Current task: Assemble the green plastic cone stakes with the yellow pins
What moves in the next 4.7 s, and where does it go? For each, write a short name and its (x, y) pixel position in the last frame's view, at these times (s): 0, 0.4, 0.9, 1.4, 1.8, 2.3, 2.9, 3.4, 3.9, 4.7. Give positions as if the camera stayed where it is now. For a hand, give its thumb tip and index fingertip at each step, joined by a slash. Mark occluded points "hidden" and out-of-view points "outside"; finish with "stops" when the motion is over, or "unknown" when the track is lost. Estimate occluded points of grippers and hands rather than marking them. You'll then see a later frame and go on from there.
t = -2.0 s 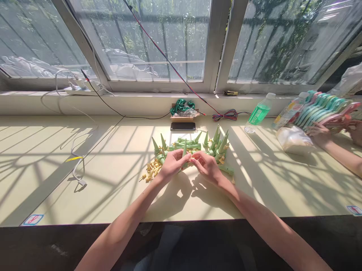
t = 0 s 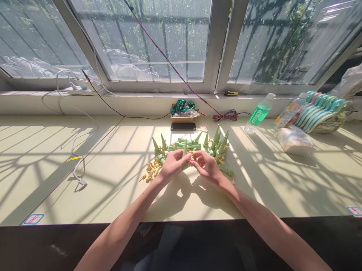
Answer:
right hand: (191, 162)/(191, 158) (191, 160)/(192, 161) (191, 162)/(191, 159) (191, 161)/(191, 161) (191, 161)/(191, 161) (191, 161)/(192, 163) (191, 160)/(191, 162) (191, 161)/(193, 164) (192, 161)/(198, 168) (192, 160)/(193, 163)

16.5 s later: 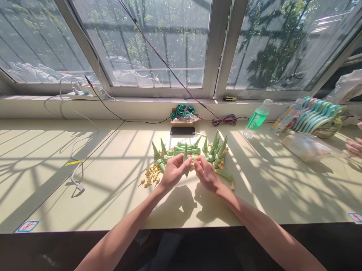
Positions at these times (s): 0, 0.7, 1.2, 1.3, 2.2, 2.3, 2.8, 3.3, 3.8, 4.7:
green plastic cone stake: (186, 156) (187, 157) (172, 160) (164, 156) (168, 144) (169, 144) hidden hidden hidden (169, 145)
left hand: (193, 160)/(192, 164) (194, 160)/(191, 164) (177, 163)/(177, 162) (171, 160)/(170, 158) (171, 141)/(172, 142) (172, 140)/(172, 143) (173, 143)/(172, 146) (172, 143)/(172, 138) (170, 140)/(171, 136) (176, 178)/(175, 175)
right hand: (194, 163)/(195, 169) (193, 165)/(194, 171) (195, 162)/(193, 164) (194, 163)/(193, 167) (191, 167)/(194, 174) (191, 167)/(194, 174) (190, 169)/(193, 175) stops

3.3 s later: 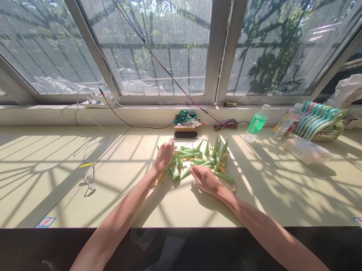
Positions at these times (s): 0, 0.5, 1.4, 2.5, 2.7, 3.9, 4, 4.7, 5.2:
green plastic cone stake: (176, 175) (176, 175) (177, 175) (191, 170) (192, 173) (189, 173) stops
left hand: (176, 147)/(175, 142) (174, 144)/(175, 140) (179, 180)/(178, 177) (192, 178)/(193, 172) (192, 180)/(193, 172) (192, 180)/(189, 179) (191, 180)/(189, 179) (163, 175)/(160, 178) (160, 180)/(159, 183)
right hand: (192, 171)/(195, 178) (192, 172)/(195, 178) (192, 172)/(195, 179) (193, 166)/(190, 172) (192, 168)/(191, 170) (190, 174)/(188, 175) (190, 174)/(188, 174) (190, 175)/(186, 168) (193, 169)/(190, 166)

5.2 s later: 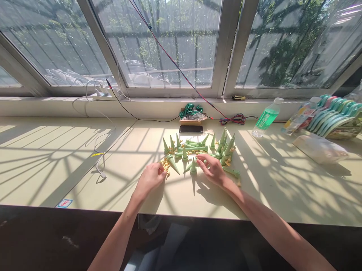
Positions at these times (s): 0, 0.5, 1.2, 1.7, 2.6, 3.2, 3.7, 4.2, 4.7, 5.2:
bunch of yellow pins: (165, 169) (166, 166) (204, 159) (205, 158) (202, 158) hidden hidden hidden hidden hidden
left hand: (165, 171)/(164, 174) (167, 166)/(166, 169) (203, 158)/(203, 158) (203, 161)/(205, 159) (200, 157)/(202, 158) (199, 155)/(200, 156) (198, 155)/(193, 156) (196, 165)/(192, 169) (196, 166)/(193, 170) (195, 168)/(195, 162)
right hand: (198, 161)/(194, 159) (200, 159)/(196, 158) (208, 157)/(205, 162) (208, 156)/(206, 160) (205, 157)/(203, 159) stops

